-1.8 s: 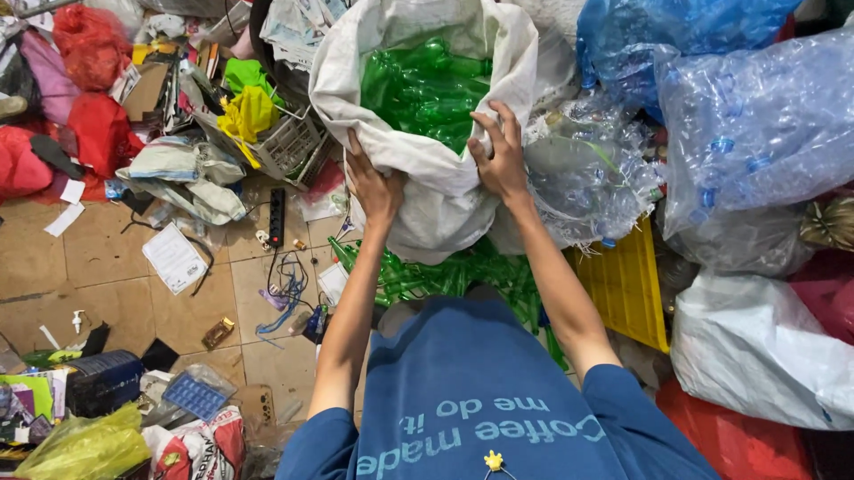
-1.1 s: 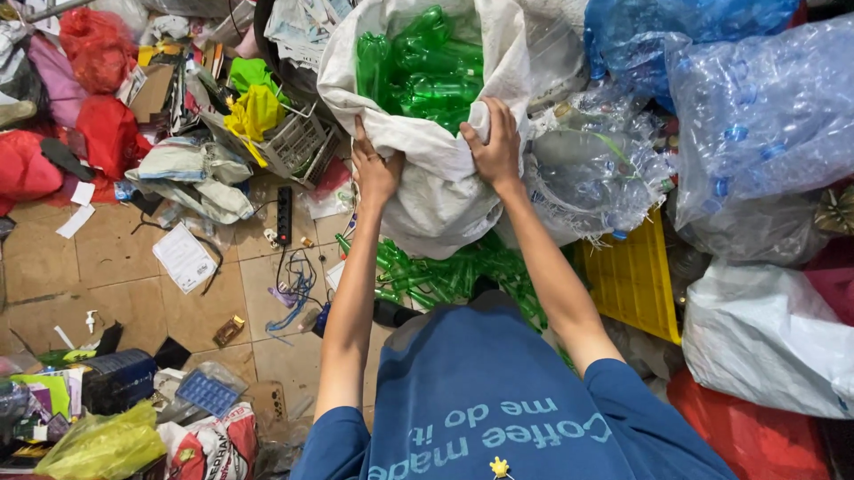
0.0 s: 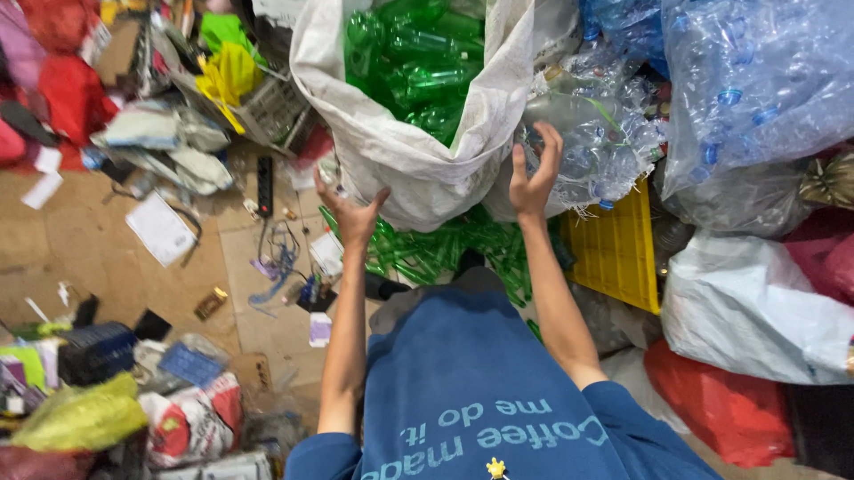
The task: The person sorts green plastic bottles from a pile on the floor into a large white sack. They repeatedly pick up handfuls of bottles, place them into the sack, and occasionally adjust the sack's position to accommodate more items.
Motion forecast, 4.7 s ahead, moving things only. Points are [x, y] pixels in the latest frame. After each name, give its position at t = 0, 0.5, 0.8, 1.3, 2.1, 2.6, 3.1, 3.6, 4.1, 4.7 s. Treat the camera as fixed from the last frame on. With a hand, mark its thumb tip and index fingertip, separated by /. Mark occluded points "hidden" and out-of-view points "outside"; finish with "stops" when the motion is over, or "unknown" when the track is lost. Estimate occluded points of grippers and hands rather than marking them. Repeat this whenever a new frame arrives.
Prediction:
small green bottle with yellow neck label: hidden [331, 245] [331, 245] [331, 245] [344, 260] [354, 270] [351, 268] [329, 286] [303, 307] [252, 328]
large green plastic bottle: hidden [282, 206] [282, 206] [282, 206] [282, 206] [308, 208] [335, 225] [331, 229] [315, 290] [327, 272]
left hand: [390, 190]/[313, 167] [290, 310]/[243, 322] [271, 341]/[231, 351] [282, 296]/[257, 290] [313, 221]/[300, 218] [328, 208]/[303, 214] [327, 273]/[326, 270] [329, 273]/[328, 271] [313, 304]/[309, 302] [253, 324]/[242, 329]
right hand: [513, 145]/[534, 124] [346, 305]/[334, 290] [311, 299]/[303, 281] [340, 278]/[337, 262] [341, 275]/[349, 260] [338, 279]/[353, 265] [341, 282]/[354, 265] [327, 249]/[335, 229] [307, 310]/[311, 294] [310, 304]/[327, 277]

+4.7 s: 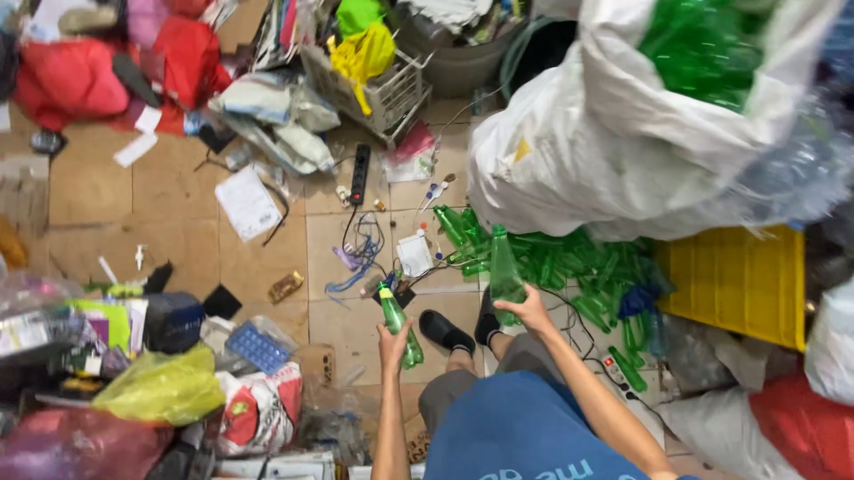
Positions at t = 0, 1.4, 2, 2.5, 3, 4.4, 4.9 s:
large white woven sack: [640, 127] [640, 127] [640, 127] [667, 80] [665, 82] [629, 88] [626, 96]
small green bottle with yellow neck label: [399, 325] outside outside hidden hidden hidden hidden
large green plastic bottle: [504, 273] outside outside outside outside outside outside
left hand: [411, 320]/[390, 325] [773, 45]/outside [766, 13]/outside outside outside [736, 50]/outside [750, 57]/outside
right hand: [494, 305]/[507, 279] [809, 229]/[817, 213] outside outside outside [829, 25]/outside [830, 31]/outside

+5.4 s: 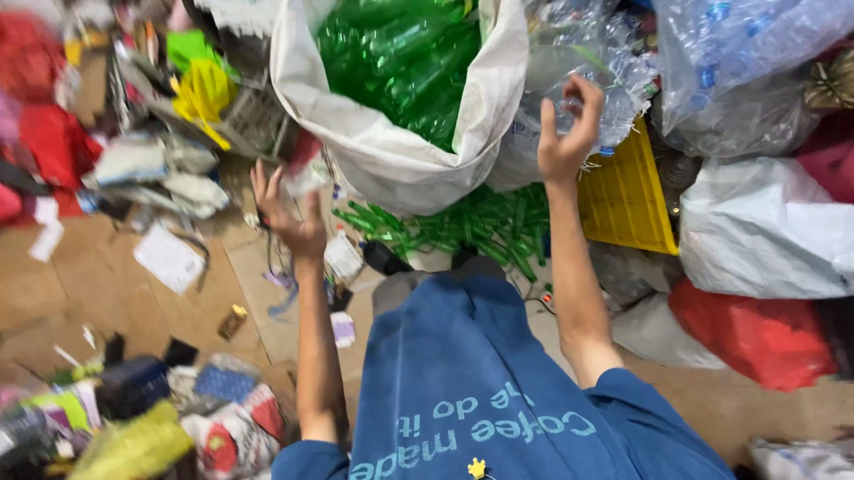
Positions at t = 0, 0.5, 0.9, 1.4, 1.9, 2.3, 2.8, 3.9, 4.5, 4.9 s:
green plastic bottle: hidden [311, 218] [311, 218] [311, 218] [312, 226] [290, 239] [256, 300] [360, 131] [347, 124] [353, 124]
green plastic bottle: hidden [326, 212] [326, 212] [326, 212] [331, 222] [325, 237] [318, 253] outside outside outside
left hand: [319, 190]/[283, 172] [272, 321]/[262, 318] [308, 299]/[304, 296] [336, 257]/[332, 254] [336, 230]/[326, 236] [321, 255]/[317, 253] [285, 302]/[281, 297] [380, 170]/[354, 111] [374, 158]/[351, 112] [379, 160]/[356, 114]
right hand: [543, 103]/[566, 80] [346, 284]/[341, 273] [348, 264]/[344, 253] [356, 248]/[356, 232] [351, 238]/[353, 218] [342, 260]/[338, 245] [320, 267]/[326, 267] [501, 41]/outside [488, 43]/[450, 6] [463, 39]/outside

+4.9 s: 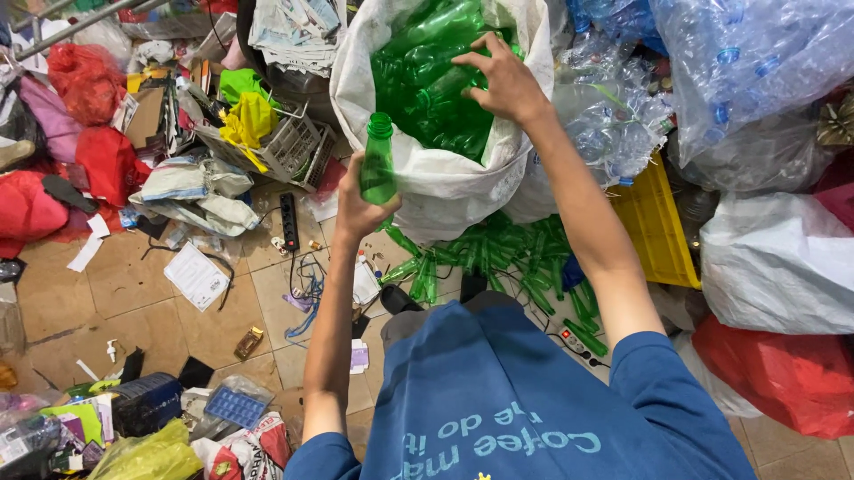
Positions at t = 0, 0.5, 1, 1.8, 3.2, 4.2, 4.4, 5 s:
large white woven sack: [440, 123] [440, 123] [440, 123] [444, 129] [517, 169] stops
green plastic bottle: [378, 167] [363, 132] [453, 56] [398, 94] hidden hidden hidden hidden
small green bottle with label and green cap: [379, 256] [379, 256] [379, 256] [379, 256] [379, 256] [388, 265] [389, 267] [385, 308]
dented green plastic bottle: [377, 228] [377, 228] [377, 228] [377, 228] [377, 228] [400, 226] [390, 234] [375, 252]
left hand: [398, 193]/[380, 157] [404, 156]/[365, 120] [381, 118]/[329, 92] [358, 122]/[321, 84] [351, 310]/[350, 311] [382, 250]/[384, 260] [386, 251]/[382, 262] [373, 301]/[373, 298]
right hand: [468, 94]/[455, 61] [457, 105]/[463, 52] [439, 82]/[483, 9] [407, 136]/[391, 66] [426, 265]/[418, 256] [397, 237]/[404, 224] [397, 244]/[401, 229] [376, 269]/[384, 259]

